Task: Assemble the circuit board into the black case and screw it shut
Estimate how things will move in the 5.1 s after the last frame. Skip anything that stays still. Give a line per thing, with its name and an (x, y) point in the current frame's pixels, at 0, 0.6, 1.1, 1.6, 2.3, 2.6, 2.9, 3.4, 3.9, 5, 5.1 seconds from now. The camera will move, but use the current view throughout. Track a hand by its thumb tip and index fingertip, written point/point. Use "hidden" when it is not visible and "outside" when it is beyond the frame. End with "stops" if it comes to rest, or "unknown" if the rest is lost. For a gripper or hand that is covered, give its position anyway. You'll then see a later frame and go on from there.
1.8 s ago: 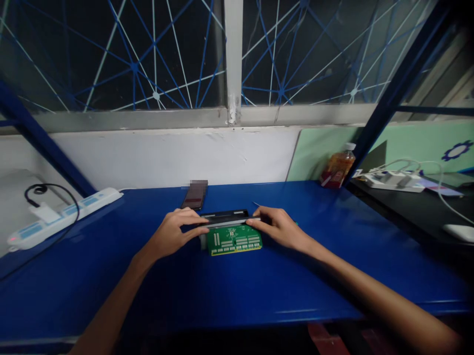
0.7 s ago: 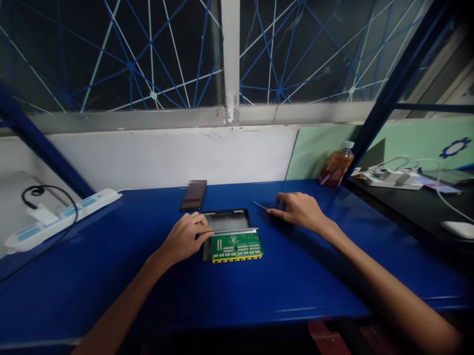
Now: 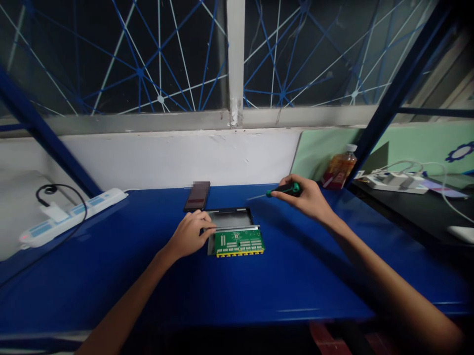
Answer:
green and black screwdriver: (283, 189) (263, 196) (263, 196) stops
left hand: (214, 229)/(217, 231) (255, 223)/(257, 222) (254, 221)/(256, 224) (254, 222)/(255, 224) (255, 225)/(259, 228) stops
right hand: (274, 193)/(280, 189) (252, 200)/(262, 197) (252, 200)/(262, 198) (252, 201)/(261, 198) (251, 207)/(263, 205) (254, 208)/(263, 204) (255, 209)/(259, 202) (252, 213)/(258, 212) (251, 216)/(252, 210) (252, 213)/(249, 204) (252, 213)/(249, 204)

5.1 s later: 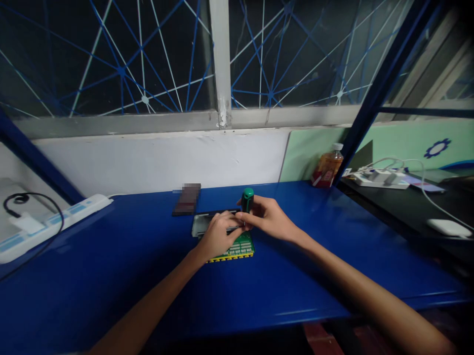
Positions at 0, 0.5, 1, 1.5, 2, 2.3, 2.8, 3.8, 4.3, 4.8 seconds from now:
green and black screwdriver: (247, 202) (247, 202) (246, 202) (248, 202) (248, 203) (245, 204) (246, 204) (256, 195) (291, 172) (260, 188)
left hand: (244, 228)/(249, 229) (243, 228)/(248, 229) (243, 228)/(248, 229) (245, 228)/(248, 228) (245, 228)/(248, 228) (244, 228)/(247, 229) (245, 229)/(248, 229) (244, 228)/(248, 227) (260, 217)/(264, 218) (236, 220)/(243, 216)
right hand: (239, 216)/(237, 207) (239, 217)/(237, 208) (239, 217)/(237, 209) (240, 216)/(237, 207) (239, 217)/(237, 208) (238, 217)/(237, 211) (238, 218)/(238, 215) (247, 204)/(246, 204) (281, 177)/(281, 183) (250, 198)/(253, 202)

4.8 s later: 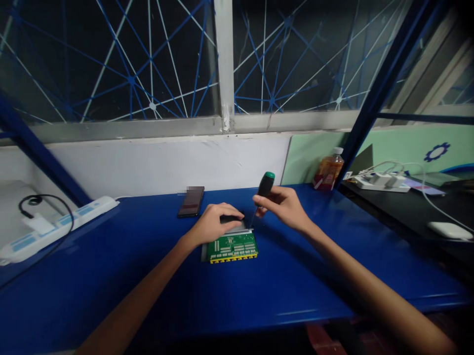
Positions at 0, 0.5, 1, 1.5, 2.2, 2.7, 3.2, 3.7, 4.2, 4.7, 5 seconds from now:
green and black screwdriver: (264, 190) (238, 211) (236, 216) (235, 216) (233, 219) stops
left hand: (240, 222)/(247, 218) (236, 245)/(239, 245) (232, 243)/(236, 245) (232, 244)/(236, 245) (233, 246)/(235, 248) (232, 263)/(237, 247) (233, 261)/(236, 247) (235, 246)/(238, 247) (236, 248)/(231, 248) (235, 248)/(229, 248) (237, 247)/(228, 251)
right hand: (255, 200)/(257, 203) (231, 228)/(237, 227) (229, 230)/(235, 231) (230, 232)/(235, 231) (228, 234)/(233, 233) (231, 241)/(231, 235) (232, 237)/(235, 231) (234, 237)/(231, 230) (230, 238)/(232, 229) (227, 239)/(224, 214) (228, 239)/(230, 228)

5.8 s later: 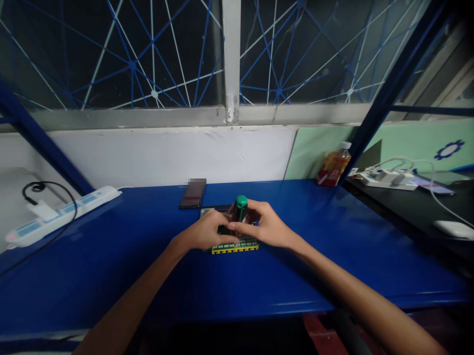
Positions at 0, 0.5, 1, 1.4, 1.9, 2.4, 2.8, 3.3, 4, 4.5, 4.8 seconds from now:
green and black screwdriver: (240, 211) (239, 210) (240, 210) (239, 210) (238, 211) (238, 208) (239, 207) (240, 206) (293, 165) (292, 165) (247, 185)
left hand: (239, 240)/(233, 240) (237, 240)/(237, 238) (235, 238)/(237, 238) (237, 239)/(234, 239) (236, 239)/(234, 238) (238, 240)/(237, 238) (234, 237)/(238, 237) (234, 238)/(239, 237) (258, 220)/(260, 220) (262, 210)/(262, 211) (231, 219)/(234, 216)
right hand: (231, 227)/(231, 220) (231, 227)/(232, 222) (231, 227)/(230, 220) (230, 226)/(230, 222) (230, 226)/(230, 221) (231, 224)/(231, 221) (231, 221)/(231, 219) (232, 220)/(231, 216) (278, 171)/(279, 172) (281, 169)/(283, 175) (238, 192)/(243, 197)

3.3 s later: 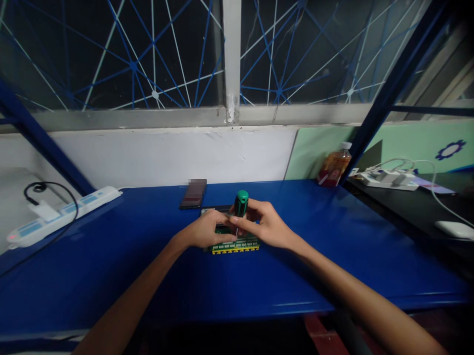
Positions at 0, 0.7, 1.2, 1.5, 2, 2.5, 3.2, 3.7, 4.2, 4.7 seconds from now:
green and black screwdriver: (241, 206) (293, 165) (293, 166) (247, 185) (218, 196) stops
left hand: (235, 239)/(239, 237) (258, 221)/(260, 221) (263, 211)/(263, 212) (231, 220)/(234, 216) (218, 226)/(220, 227) (218, 227)/(220, 228) (219, 225)/(222, 226) stops
right hand: (233, 220)/(232, 216) (279, 171)/(280, 173) (282, 169)/(283, 175) (239, 193)/(244, 197) (211, 207)/(222, 210) (211, 211)/(218, 211) (206, 195)/(216, 191) (205, 200)/(212, 194) (213, 203)/(208, 193) (212, 206)/(205, 189)

